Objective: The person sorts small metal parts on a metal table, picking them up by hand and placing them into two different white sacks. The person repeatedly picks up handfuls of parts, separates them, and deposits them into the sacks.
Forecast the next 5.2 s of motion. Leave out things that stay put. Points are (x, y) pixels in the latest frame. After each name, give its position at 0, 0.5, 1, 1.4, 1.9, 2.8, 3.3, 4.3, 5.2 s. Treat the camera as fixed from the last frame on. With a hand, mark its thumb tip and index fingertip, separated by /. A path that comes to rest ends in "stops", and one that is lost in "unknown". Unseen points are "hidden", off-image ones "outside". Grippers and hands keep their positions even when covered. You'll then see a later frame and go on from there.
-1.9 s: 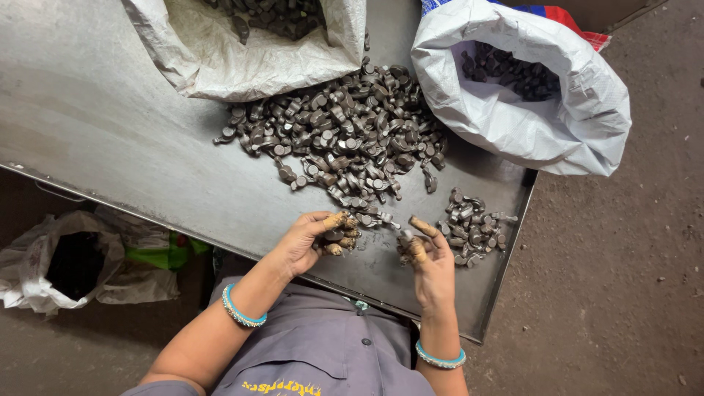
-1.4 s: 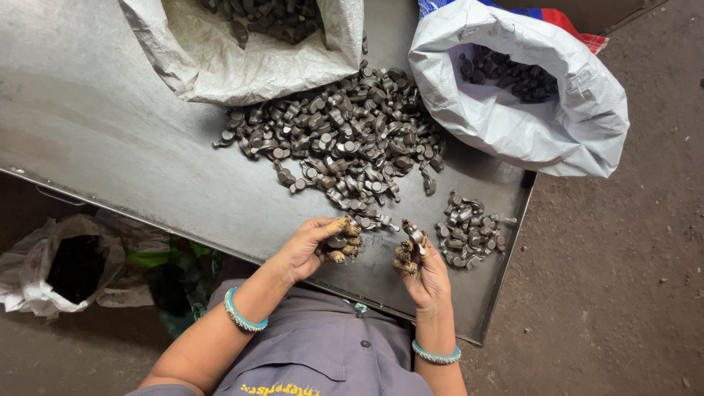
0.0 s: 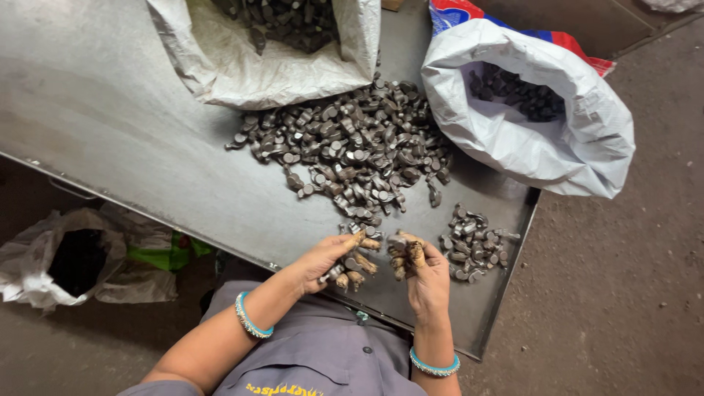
handful of small metal parts: (348, 265) (327, 252) (347, 255) (351, 264) (350, 260) (346, 257) (354, 264) stops
left hand: (363, 231)/(381, 241) (342, 227)/(354, 232) (366, 242)/(370, 235) (370, 236)/(383, 241) (360, 227)/(381, 235) (350, 215)/(382, 234) (363, 226)/(391, 240) (358, 227)/(389, 240) (354, 225)/(386, 234)
right hand: (412, 246)/(403, 237) (377, 241)/(388, 224) (425, 248)/(419, 232) (420, 250)/(408, 241) (387, 239)/(392, 218) (409, 256)/(415, 235) (395, 210)/(409, 196) (414, 244)/(407, 232) (381, 265)/(388, 253)

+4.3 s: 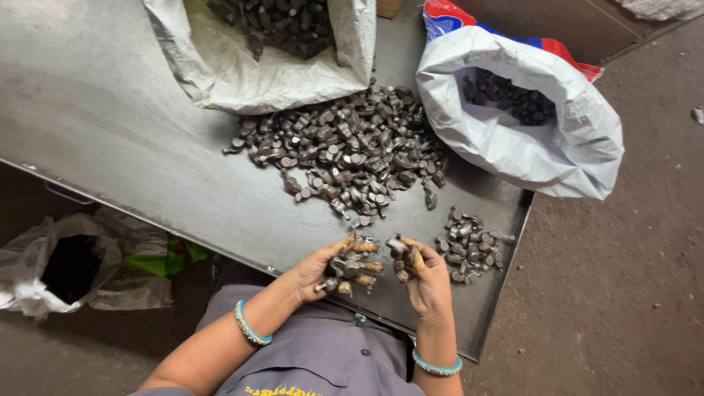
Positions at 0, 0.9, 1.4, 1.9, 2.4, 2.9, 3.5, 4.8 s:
handful of small metal parts: (350, 266) (349, 263) (285, 36) hidden hidden hidden hidden hidden
left hand: (355, 230)/(386, 243) (351, 228)/(382, 237) (244, 33)/(295, 27) (379, 232)/(381, 214) (374, 232)/(378, 234) (376, 229)/(372, 222) (367, 240)/(365, 189) (389, 248)/(387, 257)
right hand: (410, 247)/(403, 235) (378, 268)/(385, 255) (386, 213)/(389, 191) (389, 234)/(393, 223) (399, 236)/(397, 237) (378, 218)/(386, 194) (398, 233)/(403, 219) (405, 250)/(401, 234)

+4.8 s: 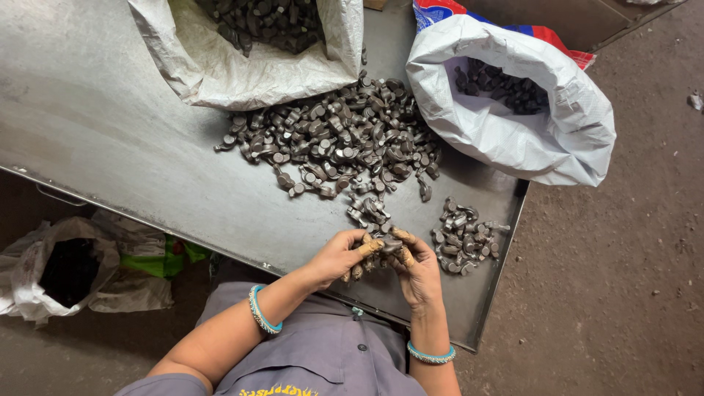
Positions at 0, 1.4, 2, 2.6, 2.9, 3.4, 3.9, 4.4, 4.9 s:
small metal part: (388, 245) (413, 246) (386, 245) (477, 238) hidden hidden hidden hidden hidden
left hand: (384, 240)/(383, 250) (358, 206)/(374, 190) (365, 216)/(373, 187) (360, 253)/(349, 200) (361, 257)/(350, 211) (364, 249)/(353, 213) (377, 254)/(366, 229) (365, 217)/(377, 240) (380, 244)/(379, 229)
right hand: (400, 243)/(396, 227) (396, 248)/(411, 233) (367, 249)/(387, 233) (467, 238)/(481, 232) (386, 240)/(403, 213) (388, 252)/(404, 234) (421, 243)/(413, 239) (387, 225)/(393, 212) (403, 235)/(411, 223)

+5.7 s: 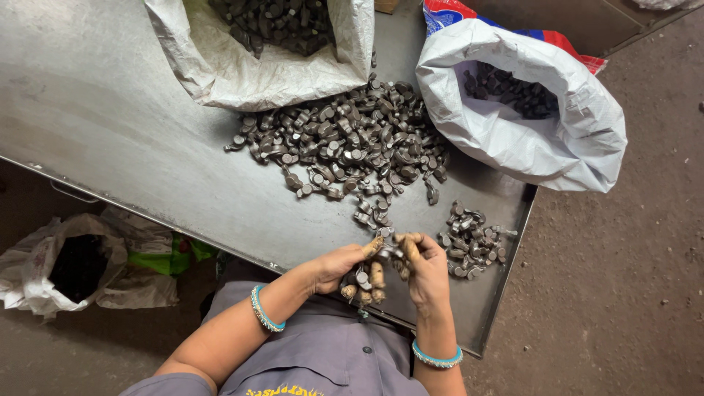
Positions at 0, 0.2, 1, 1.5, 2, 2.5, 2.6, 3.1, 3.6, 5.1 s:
handful of small metal parts: (362, 279) (358, 262) (354, 254) (350, 254) (359, 253) (340, 237) (346, 240) (342, 239) (353, 248) (368, 246)
left hand: (384, 235)/(390, 271) (371, 223)/(386, 245) (368, 223)/(377, 243) (364, 225)/(374, 242) (364, 222)/(380, 227) (347, 206)/(367, 212) (352, 208)/(372, 214) (347, 204)/(368, 214) (357, 214)/(383, 221) (364, 216)/(387, 220)
right hand: (404, 242)/(402, 238) (391, 242)/(396, 230) (406, 238)/(410, 211) (409, 242)/(409, 227) (386, 234)/(387, 226) (400, 224)/(417, 204) (398, 223)/(416, 204) (428, 228)/(421, 220) (415, 235)/(408, 223) (402, 241)/(397, 229)

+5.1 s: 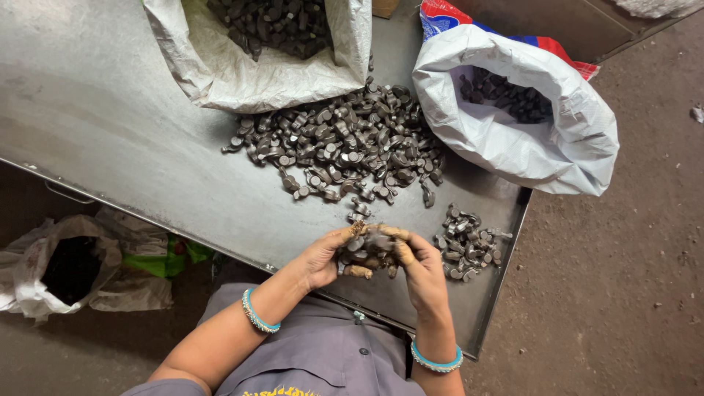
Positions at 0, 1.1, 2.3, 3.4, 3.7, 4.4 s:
small metal part: hidden (381, 268) (378, 265) (391, 251) (392, 251) (481, 245)
left hand: (361, 218)/(384, 223) (333, 144)/(311, 105) (363, 219)/(369, 228) (385, 247)/(385, 260) (386, 246)/(388, 261) (311, 213)/(300, 166)
right hand: (398, 244)/(394, 232) (389, 244)/(402, 231) (374, 271)/(382, 256) (405, 245)/(401, 235) (406, 244)/(399, 234) (458, 235)/(474, 233)

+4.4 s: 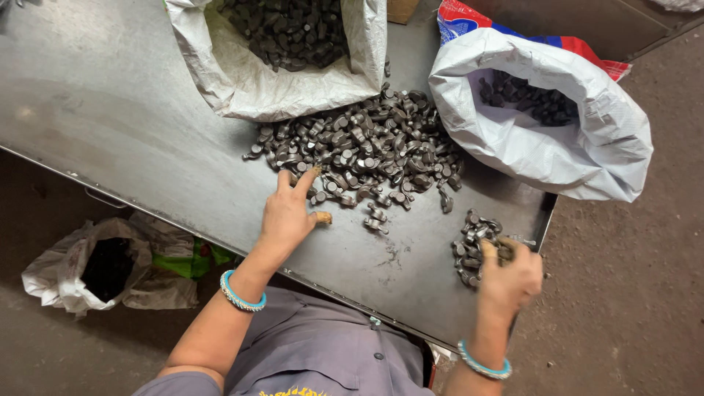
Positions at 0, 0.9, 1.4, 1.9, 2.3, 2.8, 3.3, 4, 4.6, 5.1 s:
small metal part: hidden (409, 250) (498, 247) hidden hidden hidden hidden hidden hidden hidden
small metal part: hidden hidden hidden hidden (401, 257) (412, 251) (419, 254) (375, 253) outside hidden
left hand: (329, 218)/(318, 172) (379, 255)/(376, 210) (378, 249)/(370, 216) (365, 253)/(365, 215) (370, 254)/(365, 217) (372, 259)/(367, 223) (369, 256)/(362, 221) (383, 246)/(384, 243) outside (375, 193)/(374, 191)
right hand: (479, 242)/(496, 240) (420, 257)/(436, 248) (492, 252)/(502, 254) (398, 248)/(389, 227) (399, 269)/(414, 249) (412, 259)/(432, 243) (425, 259)/(434, 244) (389, 261)/(403, 236) (387, 222)/(393, 199) (413, 238)/(421, 224)

